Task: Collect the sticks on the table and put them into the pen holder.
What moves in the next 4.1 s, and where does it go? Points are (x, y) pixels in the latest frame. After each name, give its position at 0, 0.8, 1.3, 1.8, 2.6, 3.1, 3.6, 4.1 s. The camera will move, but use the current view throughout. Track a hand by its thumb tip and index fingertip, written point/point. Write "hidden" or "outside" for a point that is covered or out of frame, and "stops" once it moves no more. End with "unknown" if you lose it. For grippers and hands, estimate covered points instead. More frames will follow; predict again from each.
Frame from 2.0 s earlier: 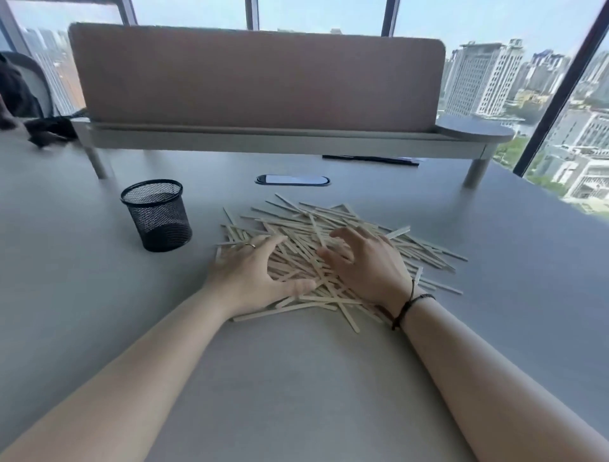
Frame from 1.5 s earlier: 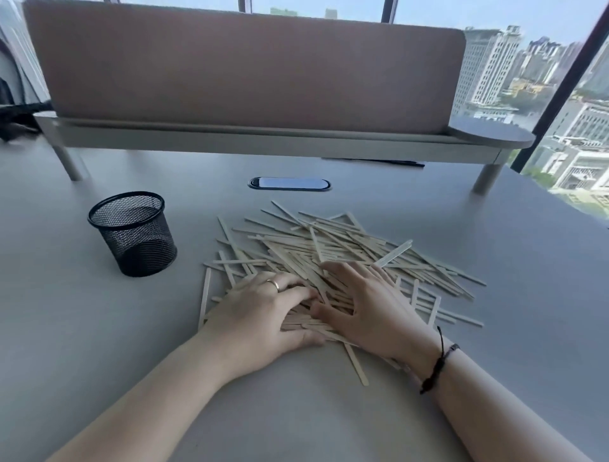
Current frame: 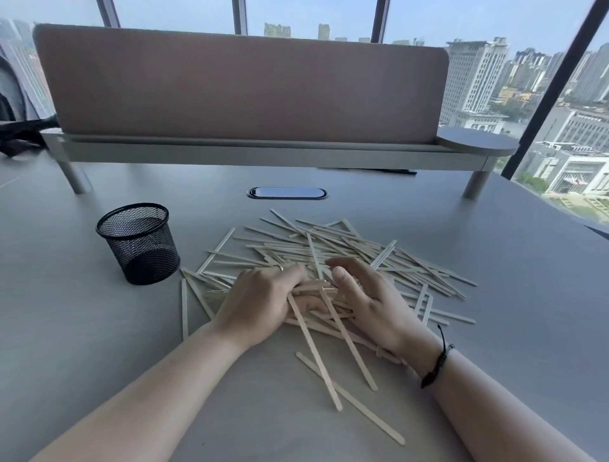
bunch of wooden sticks: (297, 295) (220, 226) (211, 226) (221, 231) (227, 251) (256, 278) (225, 288) (225, 289)
bunch of wooden sticks: (314, 265) (314, 265) (314, 265) (314, 265) (314, 265) (314, 265) (297, 274) (299, 276)
left hand: (320, 296)/(300, 285) (235, 193)/(222, 227) (214, 180)/(210, 219) (220, 168)/(227, 196) (240, 211)/(235, 223) (287, 254)/(268, 276) (242, 248)/(223, 296) (242, 245)/(225, 295)
right hand: (337, 269)/(325, 266) (302, 334)/(305, 276) (309, 315)/(314, 270) (304, 306)/(318, 263) (312, 300)/(321, 264) (313, 302)/(320, 267) (271, 278)/(302, 254) (265, 283)/(305, 266)

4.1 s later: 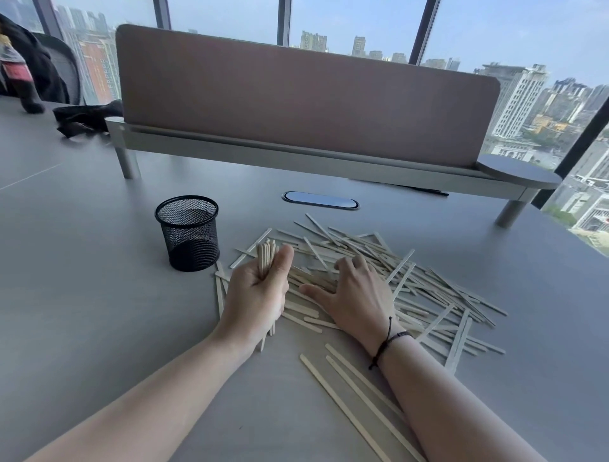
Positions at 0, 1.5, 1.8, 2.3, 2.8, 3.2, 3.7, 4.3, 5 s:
bunch of wooden sticks: (265, 286) (272, 287) (272, 285) (271, 284) (264, 279) (271, 284) (267, 280) (139, 149) (181, 215)
bunch of wooden sticks: (328, 282) (336, 280) (344, 269) (378, 224) (357, 268) (353, 288) (346, 283) (215, 161) (201, 217)
left hand: (292, 247)/(270, 291) (302, 256)/(276, 295) (300, 252)/(274, 300) (297, 252)/(272, 295) (308, 258)/(271, 288) (307, 258)/(279, 287) (293, 248)/(265, 291) (133, 96)/(137, 144) (200, 192)/(174, 165)
right hand: (301, 285)/(337, 273) (297, 278)/(344, 289) (304, 269)/(358, 278) (342, 203)/(375, 243) (326, 232)/(350, 276) (326, 244)/(344, 282) (328, 230)/(346, 285) (212, 94)/(220, 143) (208, 167)/(215, 161)

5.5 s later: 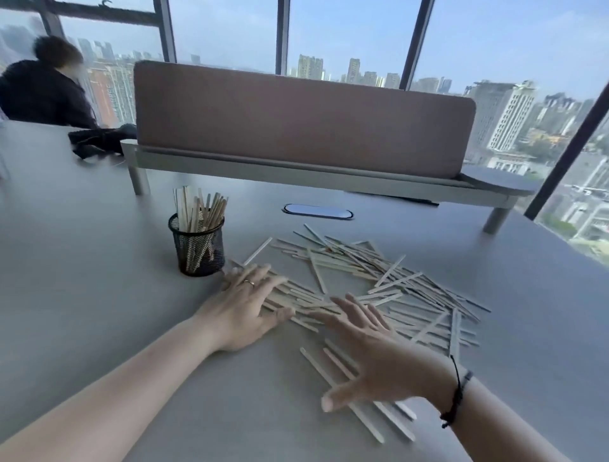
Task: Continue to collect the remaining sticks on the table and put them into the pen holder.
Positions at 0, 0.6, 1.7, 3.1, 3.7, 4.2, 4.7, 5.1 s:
bunch of wooden sticks: (285, 300) (312, 307) (308, 303) (306, 302) (309, 298) (306, 298) (305, 298) (301, 302)
left hand: (293, 309)/(286, 279) (306, 269)/(277, 255) (316, 320)/(311, 280) (336, 313)/(317, 280) (333, 308)/(315, 285) (327, 299)/(321, 277) (318, 301)/(314, 293) (310, 299)/(315, 289)
right hand: (321, 408)/(309, 309) (376, 362)/(380, 288) (317, 316)/(329, 280) (320, 297)/(343, 290) (335, 281)/(344, 273) (326, 294)/(337, 271) (324, 303)/(337, 268) (330, 303)/(334, 281)

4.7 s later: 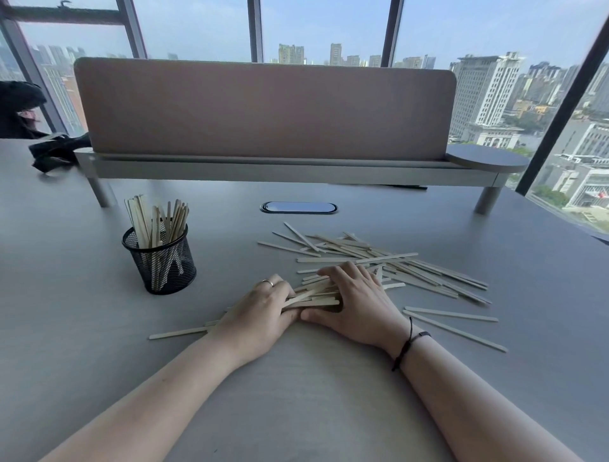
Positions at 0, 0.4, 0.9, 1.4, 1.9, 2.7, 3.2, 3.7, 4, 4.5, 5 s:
bunch of wooden sticks: (293, 300) (289, 305) (296, 307) (296, 307) (280, 288) (272, 280) (227, 241) (211, 260) (225, 270) (214, 268) (260, 305)
bunch of wooden sticks: hidden hidden hidden hidden (291, 315) (291, 315) (291, 315) (291, 315) (283, 316) (297, 312) (315, 307)
left hand: (297, 309)/(293, 300) (288, 308)/(293, 296) (284, 339)/(283, 309) (297, 291)/(299, 284) (291, 295)/(267, 289) (286, 286)/(270, 274) (256, 232)/(230, 275) (236, 233)/(222, 277) (250, 245)/(229, 281) (241, 239)/(218, 268) (299, 334)/(293, 286)
right hand: (302, 312)/(316, 270) (308, 312)/(315, 284) (293, 333)/(304, 284) (289, 343)/(300, 275) (303, 313)/(331, 234) (311, 296)/(332, 239) (296, 315)/(303, 279) (223, 395)/(211, 359) (252, 362)/(252, 341) (336, 294)/(351, 260) (320, 299)/(332, 270)

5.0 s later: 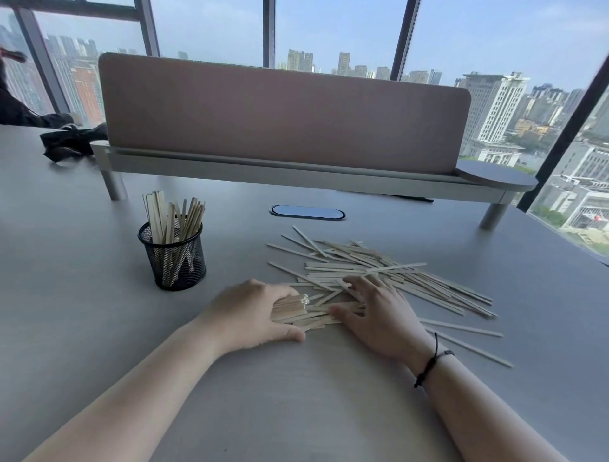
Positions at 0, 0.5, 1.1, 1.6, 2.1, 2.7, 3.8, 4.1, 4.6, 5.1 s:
bunch of wooden sticks: (271, 307) (279, 306) (263, 303) (284, 306) (273, 292) (285, 300) (246, 279) (246, 275) (243, 273) (242, 271)
bunch of wooden sticks: (324, 312) (330, 315) (341, 315) (341, 314) (329, 311) (333, 315) (320, 295) (323, 298) (323, 298) (329, 297)
left hand: (309, 338)/(304, 290) (317, 331)/(306, 296) (300, 331)/(292, 288) (324, 334)/(314, 291) (304, 293)/(295, 281) (315, 299)/(301, 284) (273, 257)/(247, 284) (271, 254)/(244, 285) (268, 251)/(243, 284) (266, 250)/(238, 281)
right hand: (330, 304)/(342, 276) (324, 310)/(332, 280) (397, 306)/(417, 292) (350, 297)/(362, 292) (346, 309)/(364, 275) (309, 340)/(332, 281) (297, 306)/(323, 290) (295, 306)/(331, 304) (296, 306)/(332, 306) (316, 300)/(333, 299)

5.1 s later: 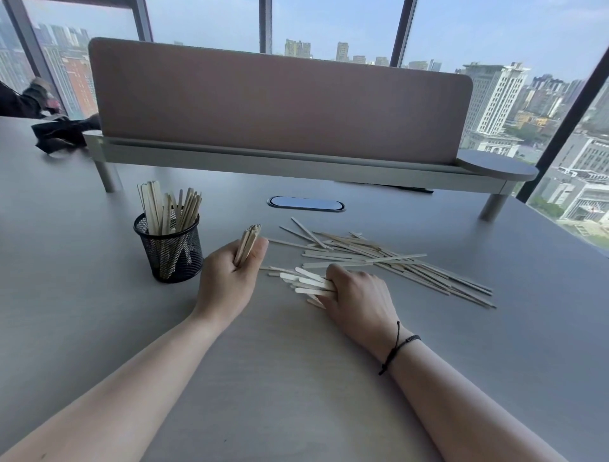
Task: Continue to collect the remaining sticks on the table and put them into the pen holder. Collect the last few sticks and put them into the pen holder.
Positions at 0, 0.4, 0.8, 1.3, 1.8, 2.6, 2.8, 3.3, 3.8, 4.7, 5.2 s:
bunch of wooden sticks: (240, 262) (235, 264) (245, 270) (253, 276) (128, 171) (159, 221) (161, 222) hidden hidden hidden hidden
bunch of wooden sticks: (328, 288) (303, 262) (301, 287) (302, 293) (186, 181) (172, 219) (176, 221) hidden hidden hidden hidden
bunch of wooden sticks: (389, 261) (389, 261) (389, 261) (389, 261) (389, 261) (389, 261) (389, 261) (389, 261) (389, 261) (368, 268) (367, 269)
left hand: (264, 241)/(236, 272) (261, 239)/(238, 273) (269, 251)/(264, 279) (279, 259)/(264, 294) (143, 126)/(141, 173) (141, 183)/(162, 187) (141, 182)/(164, 185) (287, 301)/(290, 271) (330, 308)/(323, 261) (337, 282)/(319, 248) (337, 283)/(315, 245)
right hand: (315, 291)/(332, 290) (265, 249)/(300, 289) (269, 260)/(284, 298) (275, 249)/(293, 286) (183, 117)/(187, 172) (156, 177)/(153, 190) (151, 178)/(160, 177) (287, 317)/(291, 279) (319, 299)/(323, 266) (325, 250)/(327, 252) (336, 240)/(349, 235)

